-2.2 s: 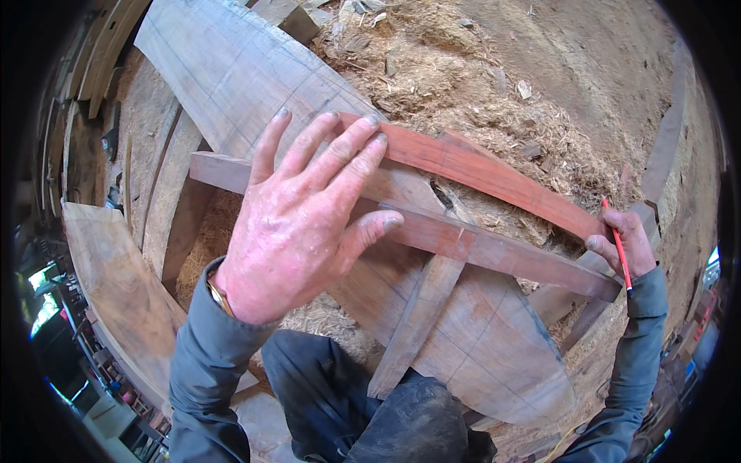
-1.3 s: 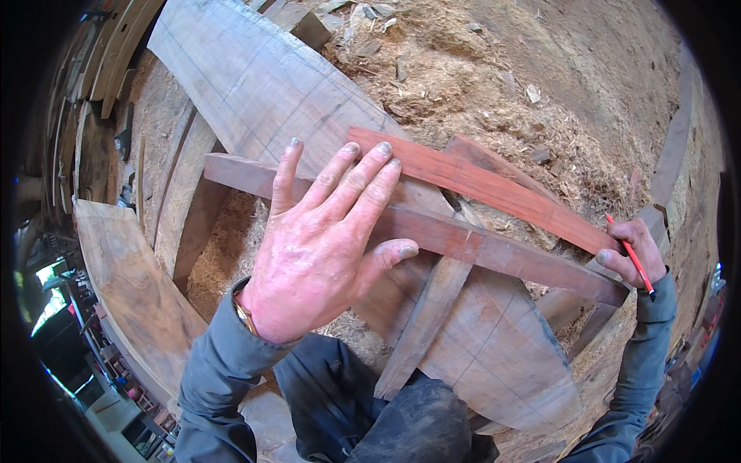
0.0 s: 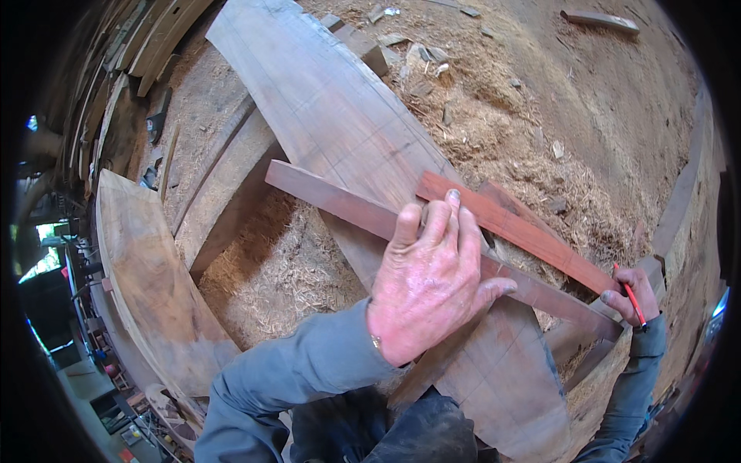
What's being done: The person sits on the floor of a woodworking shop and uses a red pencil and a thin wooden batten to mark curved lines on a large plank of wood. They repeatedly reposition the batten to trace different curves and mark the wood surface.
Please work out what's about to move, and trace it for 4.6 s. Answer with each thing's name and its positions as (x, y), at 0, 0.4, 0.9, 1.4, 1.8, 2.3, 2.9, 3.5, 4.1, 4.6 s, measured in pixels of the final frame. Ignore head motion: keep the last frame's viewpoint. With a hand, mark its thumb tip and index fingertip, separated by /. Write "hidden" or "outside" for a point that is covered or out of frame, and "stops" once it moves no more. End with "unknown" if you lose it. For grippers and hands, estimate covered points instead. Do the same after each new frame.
red pencil: (632, 296) (631, 297) (638, 305) (634, 301) (633, 303) (631, 303) (636, 297) (651, 285) (527, 178) (518, 191)
thin red-orange wooden batten: (523, 234) (525, 235) (531, 231) (531, 231) (532, 233) (531, 233) (550, 243) (551, 243) (468, 200) (595, 291)
left hand: (499, 283)/(460, 209) (499, 276)/(463, 211) (505, 274)/(469, 208) (491, 273)/(466, 205) (477, 271)/(458, 203) (482, 282)/(454, 205) (467, 276)/(453, 200) (484, 280)/(456, 204) (493, 281)/(462, 200) (492, 280)/(462, 203)
right hand: (603, 299)/(625, 296) (603, 301)/(626, 296) (608, 300)/(628, 299) (604, 301)/(623, 298) (603, 300)/(624, 296) (602, 298)/(622, 294) (612, 283)/(619, 292) (642, 245)/(633, 244) (471, 163)/(461, 161) (462, 168)/(459, 165)

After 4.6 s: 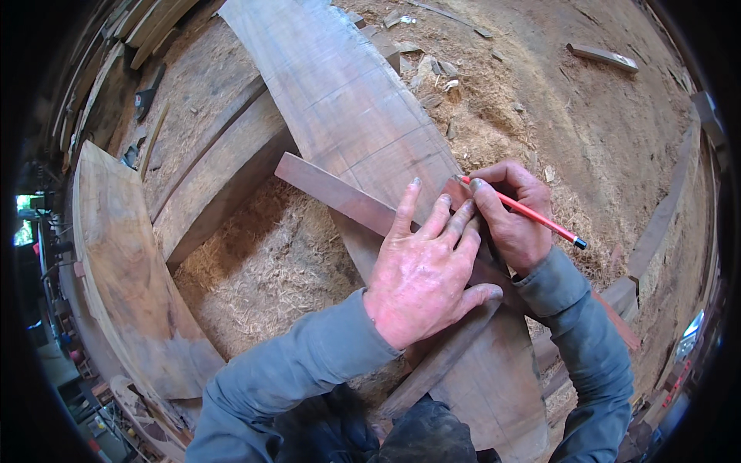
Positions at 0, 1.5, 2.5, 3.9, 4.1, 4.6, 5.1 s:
red pencil: (524, 211) (610, 304) (411, 361) (358, 320) (360, 321) (357, 320) (355, 319)
thin red-orange wooden batten: (597, 301) (584, 235) (552, 395) stops
dark wooden T-square: (492, 281) (492, 281) (398, 122) (418, 175) (423, 178) (422, 177) (431, 178)
left hand: (495, 291)/(472, 217) (449, 367)/(432, 312) (327, 125)/(319, 92) (376, 175)/(382, 130) (378, 177)/(385, 131) (376, 177)/(386, 135) (381, 177)/(397, 135)
right hand: (475, 184)/(471, 181) (605, 262)/(599, 275) (394, 345)/(408, 344) (329, 338)/(343, 293) (334, 339)/(342, 295) (328, 338)/(338, 300) (324, 338)/(338, 291)

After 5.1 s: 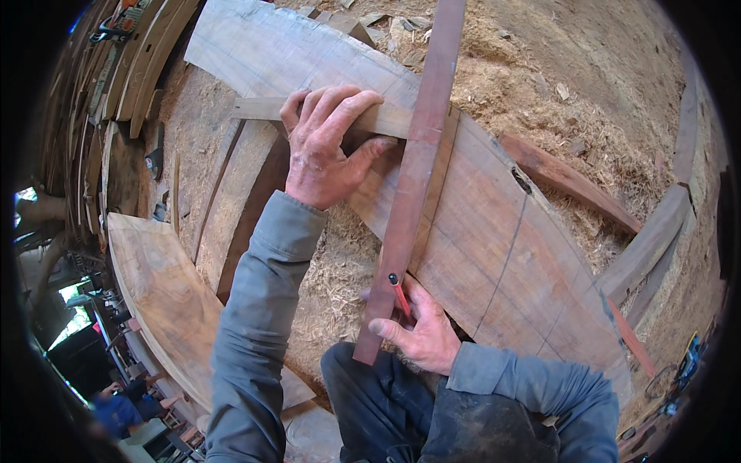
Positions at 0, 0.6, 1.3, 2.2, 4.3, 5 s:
red pencil: (401, 297) (401, 297) (403, 298) (408, 294) (408, 297) (598, 207)
right hand: (371, 324)/(378, 273) (369, 324)/(379, 274) (369, 326)/(378, 276) (375, 321)/(378, 286) (373, 327)/(381, 287) (566, 197)/(530, 213)

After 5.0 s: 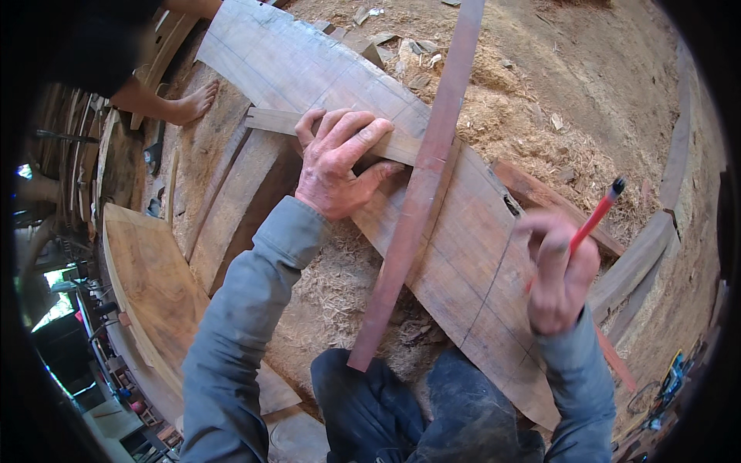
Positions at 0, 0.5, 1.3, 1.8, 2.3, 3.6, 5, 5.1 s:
red pencil: (579, 234) (499, 192) (464, 307) (500, 200) (560, 343) (636, 273) (615, 373) (607, 376)
thin red-orange wooden batten: (611, 353) (611, 353) (611, 353) (611, 353) (611, 353) (611, 353) (603, 319) (588, 321)
dark wooden T-square: (432, 156) (434, 154) (436, 149) (435, 149) (399, 177) (275, 244) stops
left hand: (390, 173)/(390, 126) (392, 169)/(391, 126) (389, 159)/(393, 119) (395, 162)/(392, 122) (358, 189)/(354, 151) (261, 333)/(243, 318) (374, 331)/(369, 310) (388, 324)/(382, 300)
right hand: (550, 225)/(518, 236) (474, 164)/(472, 146) (436, 290)/(434, 265) (474, 174)/(469, 156) (526, 334)/(527, 312) (638, 259)/(647, 258) (613, 362)/(631, 338) (604, 365)/(621, 339)

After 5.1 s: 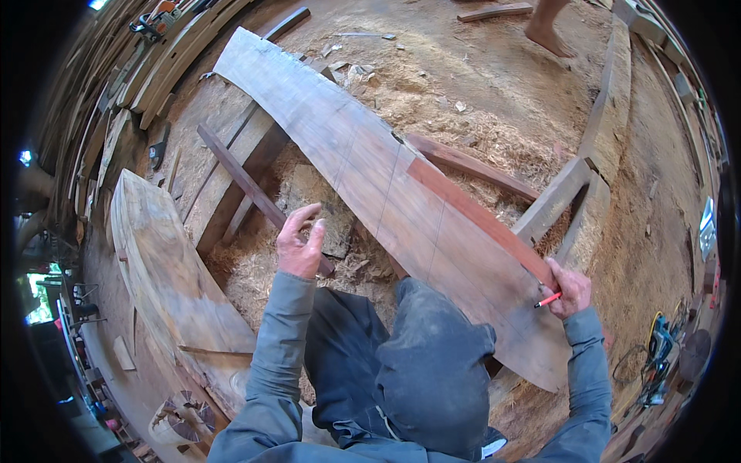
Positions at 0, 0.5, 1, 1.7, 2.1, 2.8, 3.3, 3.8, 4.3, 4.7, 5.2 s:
red pencil: (550, 300) (522, 232) (511, 203) (503, 221) (511, 225) (504, 221) (497, 222) (517, 228) (501, 213) (492, 217) (491, 222)
thin red-orange wooden batten: (492, 226) (461, 179) (461, 163) (447, 159) (429, 156) (429, 152) (443, 157) (465, 158) (461, 177) stops
left hand: (324, 223)/(319, 204) (379, 173)/(384, 144) (369, 161)/(380, 140) (371, 171)/(374, 148) (382, 183)/(379, 159) (379, 185)/(373, 158) (374, 184)/(368, 156) (368, 180)/(366, 152) stops
right hand: (544, 291)/(550, 258) (515, 227)/(511, 193) (496, 203)/(508, 177) (494, 210)/(499, 183) (501, 213)/(507, 187) (494, 207)/(502, 183) (488, 209)/(496, 183) (518, 196)/(517, 179) (475, 193)/(470, 186) (464, 198)/(462, 191) (462, 202)/(462, 196)

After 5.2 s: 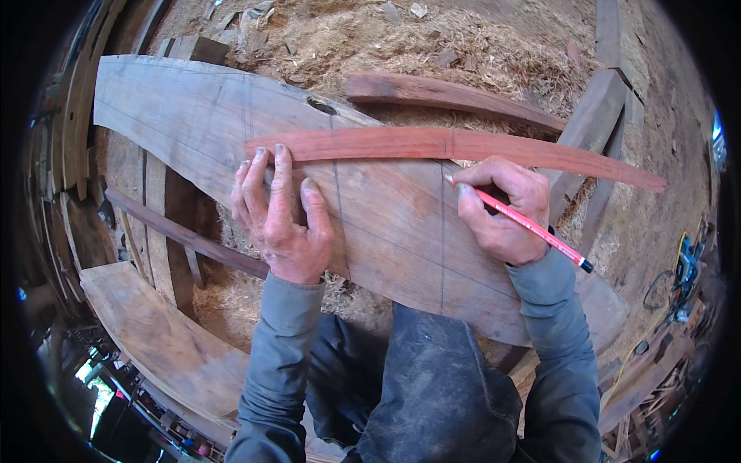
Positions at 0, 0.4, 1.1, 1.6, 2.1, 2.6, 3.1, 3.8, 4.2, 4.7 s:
red pencil: (520, 221) (521, 182) (533, 130) (524, 126) (521, 157) (565, 114) (578, 88) (543, 114) (560, 187) (514, 199)
thin red-orange wooden batten: (452, 144) (446, 143) (480, 86) (489, 99) stops
large plank with pencil lines: (324, 183) (324, 183) (324, 183) (324, 183) (326, 168) (367, 147) (379, 129) (336, 139) (311, 151) (310, 163)
left hand: (304, 188)/(283, 147) (312, 191)/(286, 150) (313, 191)/(279, 145) (274, 235)/(237, 221) (307, 253)/(333, 218) (333, 222)/(346, 209) (339, 208)/(353, 195) (331, 221)/(346, 205) (336, 230)/(340, 199) (343, 215)/(354, 196)
right hand: (466, 189)/(464, 179) (486, 146)/(501, 126) (500, 85)/(509, 100) (506, 93)/(513, 92) (473, 159)/(464, 171) (523, 134)/(516, 149) (539, 113)/(533, 127) (508, 120)/(500, 122) (525, 141)/(519, 133) (499, 166)/(511, 161)

